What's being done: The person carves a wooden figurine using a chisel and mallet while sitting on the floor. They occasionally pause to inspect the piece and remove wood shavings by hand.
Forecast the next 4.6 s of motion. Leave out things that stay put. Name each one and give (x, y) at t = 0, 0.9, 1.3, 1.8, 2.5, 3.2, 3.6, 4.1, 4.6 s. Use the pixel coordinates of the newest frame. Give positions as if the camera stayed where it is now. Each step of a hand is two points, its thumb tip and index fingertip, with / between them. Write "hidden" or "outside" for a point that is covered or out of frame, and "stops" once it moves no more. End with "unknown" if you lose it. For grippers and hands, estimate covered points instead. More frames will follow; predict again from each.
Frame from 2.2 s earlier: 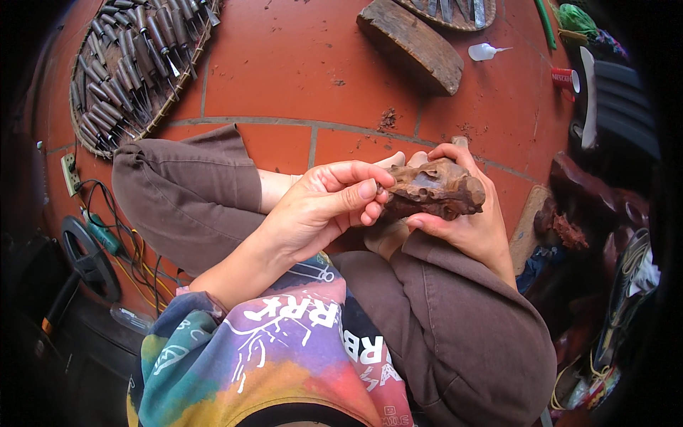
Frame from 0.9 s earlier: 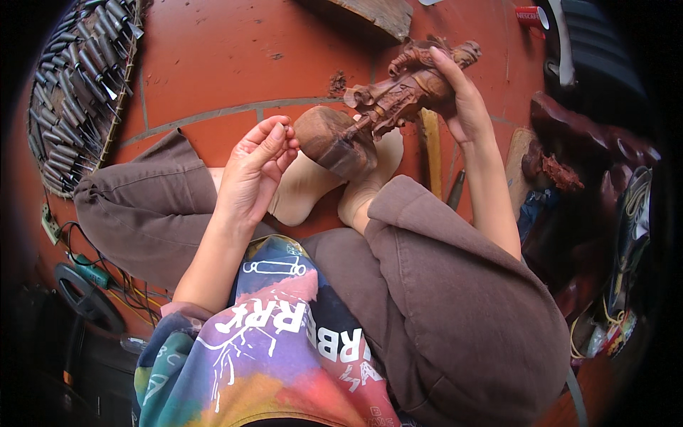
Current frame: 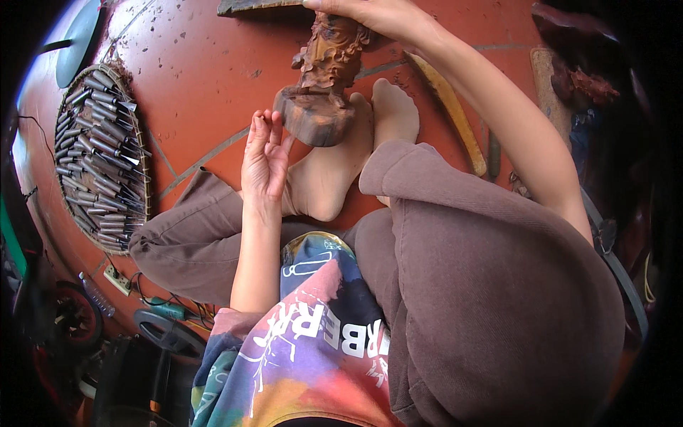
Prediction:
carved wooden figurine: (326, 69) (317, 60) (341, 79) (343, 106) (315, 159) (299, 99) (315, 91) (341, 83) (377, 120)
left hand: (253, 122)/(257, 114) (243, 125)/(251, 116) (249, 149)/(251, 140) (268, 150)/(271, 142) (282, 161)/(283, 144) (279, 167)/(293, 156) (281, 161)/(291, 152) (288, 165)/(295, 162) (309, 171)/(317, 169)
right hand: outside/(318, 11) (330, 32)/(327, 15) (392, 113)/(371, 42) (376, 127)/(362, 51) (351, 188)/(284, 105) (294, 144)/(312, 51) (289, 134)/(337, 44) (344, 76)/(353, 23) (398, 157)/(382, 65)

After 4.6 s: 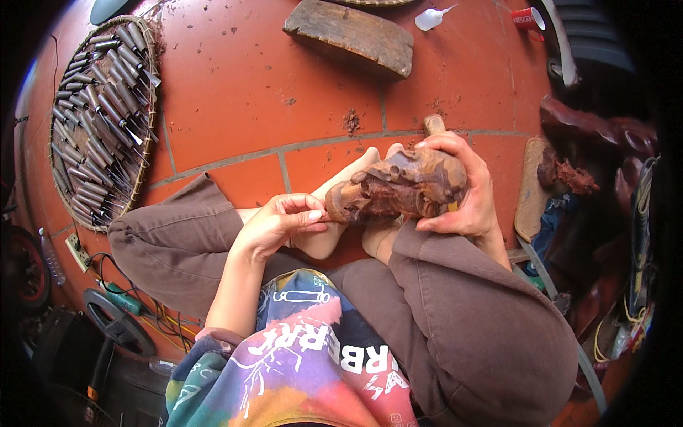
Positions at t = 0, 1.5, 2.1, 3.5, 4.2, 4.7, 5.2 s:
carved wooden figurine: (397, 187) (380, 162) (370, 118) (367, 116) (370, 130) (375, 180) (399, 174)
left hand: (318, 211)/(324, 211) (300, 184)/(305, 183) (298, 181)/(304, 180) (295, 178)/(301, 177) (301, 186)/(305, 188) (311, 189)/(313, 190) (315, 194)/(314, 196)
right hand: (412, 226)/(422, 145) (390, 194)/(419, 131) (385, 97)/(394, 59) (385, 81)/(396, 51) (389, 123)/(389, 74) (390, 224)/(402, 148) (427, 215)/(428, 136)

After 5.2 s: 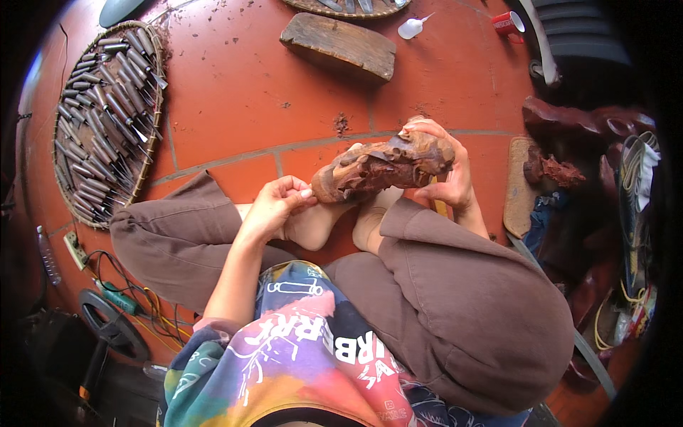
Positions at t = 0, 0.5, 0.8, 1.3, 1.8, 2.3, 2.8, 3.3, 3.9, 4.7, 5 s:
carved wooden figurine: (384, 168) (389, 165) (385, 171) (373, 180) (376, 183) (376, 181) (383, 183) (381, 182) (367, 183) (373, 185) (369, 181)
left hand: (308, 190)/(308, 193) (311, 189)/(311, 193) (308, 188)/(307, 191) (289, 180)/(292, 175) (312, 198)/(319, 185) (317, 202)/(323, 198) (337, 219)/(338, 216) (340, 210)/(340, 201) (346, 223)/(341, 220) (358, 219)/(354, 210) (356, 218)/(350, 209)
right hand: (410, 200)/(408, 129) (418, 194)/(413, 124) (410, 204)/(404, 133) (396, 219)/(391, 150) (391, 221)/(388, 156) (391, 219)/(389, 152) (412, 231)/(408, 157) (414, 230)/(413, 153) (403, 240)/(406, 158) (397, 237)/(399, 169) (394, 240)/(399, 169)

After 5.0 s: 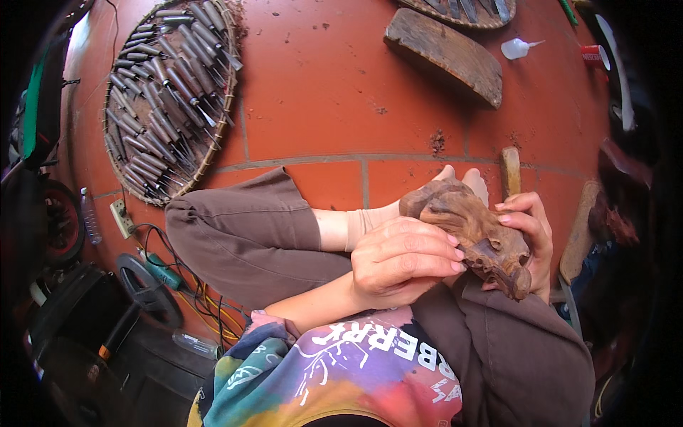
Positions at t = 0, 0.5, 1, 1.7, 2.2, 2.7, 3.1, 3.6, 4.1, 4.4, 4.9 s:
carved wooden figurine: (470, 230) (471, 231) (467, 236) (475, 233) (478, 234) (486, 206) (511, 183) (496, 196) stops
left hand: (450, 267)/(451, 265) (452, 264)/(447, 261) (441, 268)/(442, 270) (411, 235)/(410, 219) (418, 249)/(418, 220) (399, 198)/(406, 193) (375, 192)/(383, 186) (379, 198)/(385, 196) (366, 204)/(385, 178) (408, 225)/(401, 199) (436, 251)/(411, 226)
right hand: (475, 290)/(499, 220) (473, 288)/(497, 220) (478, 274)/(494, 216) (473, 281)/(494, 215) (476, 283)/(497, 214) (498, 256)/(518, 167) (569, 193)/(548, 155) (558, 201)/(529, 165) (558, 204)/(529, 166) (556, 209)/(528, 167) (551, 206)/(523, 169)

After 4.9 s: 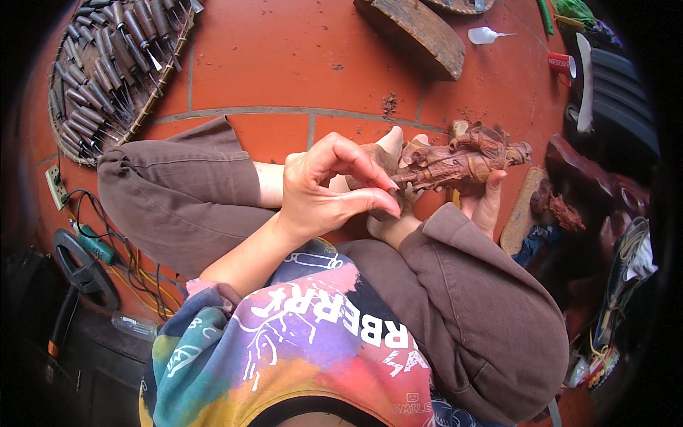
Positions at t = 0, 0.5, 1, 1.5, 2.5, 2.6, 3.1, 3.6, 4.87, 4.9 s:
carved wooden figurine: (446, 165) (444, 166) (442, 165) (445, 164) (429, 148) (426, 143) (377, 112) (376, 102) (416, 174) (416, 175)
left hand: (393, 201)/(368, 171) (394, 194)/(359, 172) (395, 203)/(368, 174) (385, 192)/(365, 152) (309, 107)/(321, 109) (312, 106)/(325, 113) (296, 112)/(308, 109) (294, 118)/(307, 108) (278, 109)/(313, 84) (277, 108)/(313, 82)
right hand: (504, 174)/(474, 140) (502, 172)/(472, 141) (500, 173)/(472, 137) (499, 171)/(469, 137) (502, 136)/(469, 119) (498, 126)/(463, 112) (435, 64)/(408, 76) (442, 66)/(417, 73) (497, 262)/(491, 128) (496, 262)/(491, 129)

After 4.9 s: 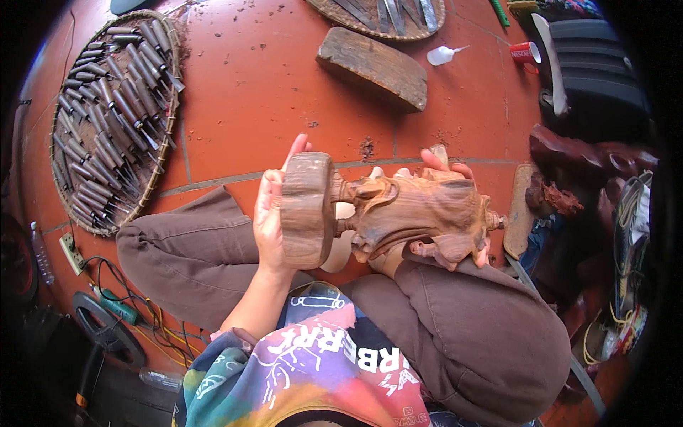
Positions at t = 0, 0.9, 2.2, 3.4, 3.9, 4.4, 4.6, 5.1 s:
carved wooden figurine: (393, 213) (388, 188) (388, 215) (377, 214) (373, 225) (370, 208) (386, 211) (394, 196)
left hand: (267, 175)/(293, 145) (283, 173)/(311, 155) (274, 163)/(291, 159) (323, 176)/(342, 176) (316, 175)/(327, 177) (321, 173)/(333, 174) (298, 160)/(308, 169) (275, 118)/(245, 77)
right hand: (482, 272)/(455, 155) (463, 250)/(427, 132) (428, 288)/(423, 199) (406, 261)/(407, 174) (409, 273)/(395, 217) (396, 249)/(392, 173) (388, 238)/(382, 159) (396, 192)/(392, 137)

